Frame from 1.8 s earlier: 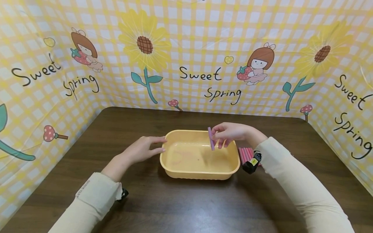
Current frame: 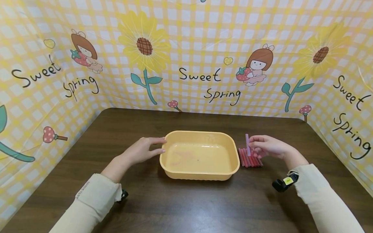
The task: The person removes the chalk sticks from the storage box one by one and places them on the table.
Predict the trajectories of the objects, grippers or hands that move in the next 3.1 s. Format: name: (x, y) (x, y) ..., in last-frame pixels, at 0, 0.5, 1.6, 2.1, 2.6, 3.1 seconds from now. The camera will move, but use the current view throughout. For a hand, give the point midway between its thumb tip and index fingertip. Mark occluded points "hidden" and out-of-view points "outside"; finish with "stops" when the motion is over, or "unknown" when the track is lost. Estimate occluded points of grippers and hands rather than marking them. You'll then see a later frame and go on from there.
purple chalk stick: (248, 145) (257, 148) (261, 154) stops
right hand: (241, 145) (249, 147) (253, 154) (252, 155) (253, 152) (243, 141)

